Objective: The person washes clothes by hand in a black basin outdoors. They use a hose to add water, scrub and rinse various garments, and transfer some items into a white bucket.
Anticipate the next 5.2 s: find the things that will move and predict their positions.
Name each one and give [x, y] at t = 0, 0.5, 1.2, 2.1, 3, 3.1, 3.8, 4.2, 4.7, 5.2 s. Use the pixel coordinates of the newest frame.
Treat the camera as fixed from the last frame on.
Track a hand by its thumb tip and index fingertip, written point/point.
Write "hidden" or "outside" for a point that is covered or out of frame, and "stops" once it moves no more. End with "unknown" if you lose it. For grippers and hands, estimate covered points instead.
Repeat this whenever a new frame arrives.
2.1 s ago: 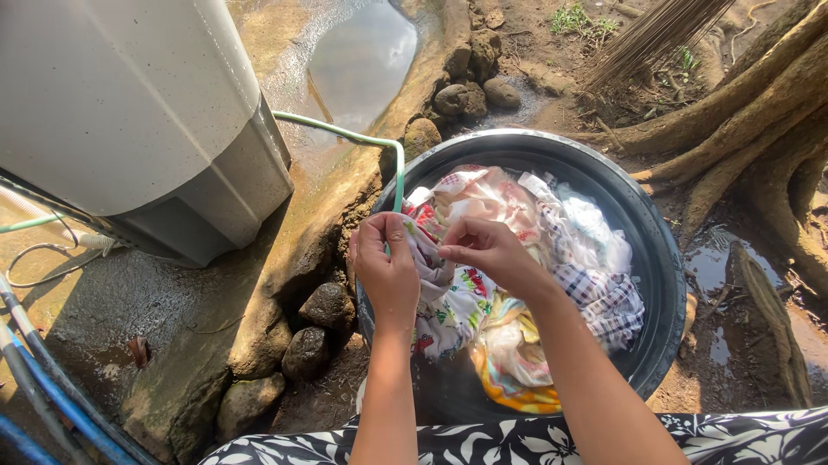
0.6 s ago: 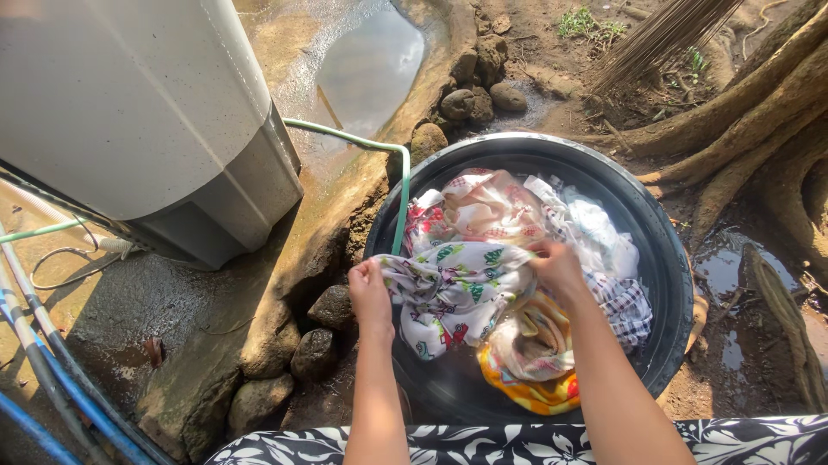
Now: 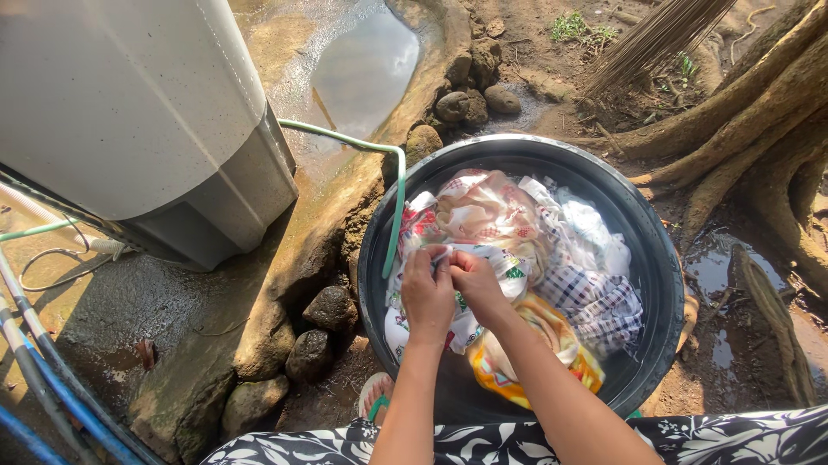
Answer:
white garment with colorful truck and tree print: [455, 284] [430, 295] [438, 295] [504, 255] [488, 239] [472, 256] [415, 281] [410, 287] [407, 290] [422, 288]
left hand: [444, 258]/[440, 250] [478, 258]/[476, 249] [533, 281]/[522, 262] [428, 280]/[414, 274] [342, 216]/[345, 233] [345, 228]/[346, 248] [451, 272]/[446, 271] [438, 265]/[434, 272] [453, 268]/[447, 274] [432, 285]/[423, 270]
right hand: [445, 269]/[439, 267] [476, 253]/[477, 248] [492, 259]/[487, 261] [544, 215]/[523, 201] [622, 178]/[602, 175] [580, 201]/[561, 201] [464, 276]/[459, 271] [458, 280]/[460, 275] [476, 289]/[478, 287] [467, 285]/[476, 289]

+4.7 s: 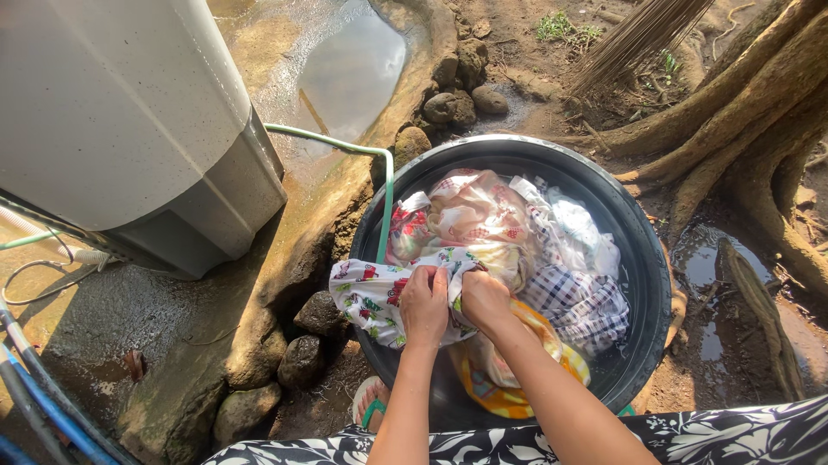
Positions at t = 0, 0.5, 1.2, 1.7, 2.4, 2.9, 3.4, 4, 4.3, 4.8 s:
white garment with colorful truck and tree print: [399, 292] [414, 290] [426, 293] [418, 297] [410, 296] [425, 289] [397, 303] [401, 302] [409, 301] [390, 302]
left hand: [444, 269]/[438, 275] [423, 287]/[414, 272] [379, 284]/[379, 289] [446, 287]/[436, 281] [442, 295]/[436, 287] [400, 281]/[396, 284] [456, 273]/[437, 268] [412, 268]/[406, 274] [366, 270]/[380, 272] [408, 265]/[409, 275]
right hand: [467, 289]/[469, 287] [458, 285]/[467, 290] [515, 216]/[523, 236] [514, 224]/[513, 236] [483, 288]/[491, 284] [510, 234]/[511, 236] [452, 246]/[461, 249] [447, 283]/[452, 281] [456, 297]/[461, 292] [430, 280]/[426, 277]

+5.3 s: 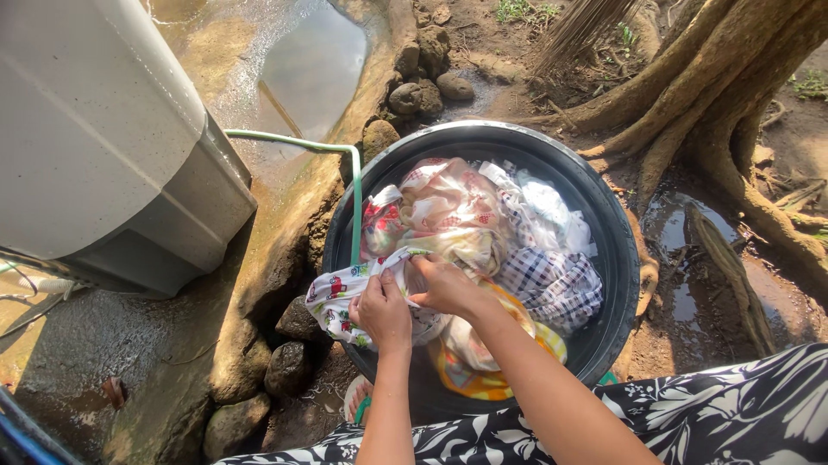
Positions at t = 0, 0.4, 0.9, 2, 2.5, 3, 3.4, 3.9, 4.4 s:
white garment with colorful truck and tree print: [367, 297] [365, 306] [382, 302] [389, 302] [422, 268] [464, 241] [425, 225] [373, 186] [364, 228]
left hand: [386, 273]/[390, 285] [406, 256]/[407, 271] [370, 272]/[367, 261] [328, 270]/[314, 263] [372, 280]/[367, 278] [411, 267]/[409, 270] [320, 191]/[332, 206] outside [262, 153]/[275, 173]
right hand: [412, 300]/[413, 264] [401, 273]/[400, 276] [423, 301]/[417, 297] [431, 281]/[426, 278] [452, 233]/[442, 225] [514, 187]/[509, 168] [507, 181]/[498, 172] [464, 165]/[448, 160] [432, 205]/[423, 197]

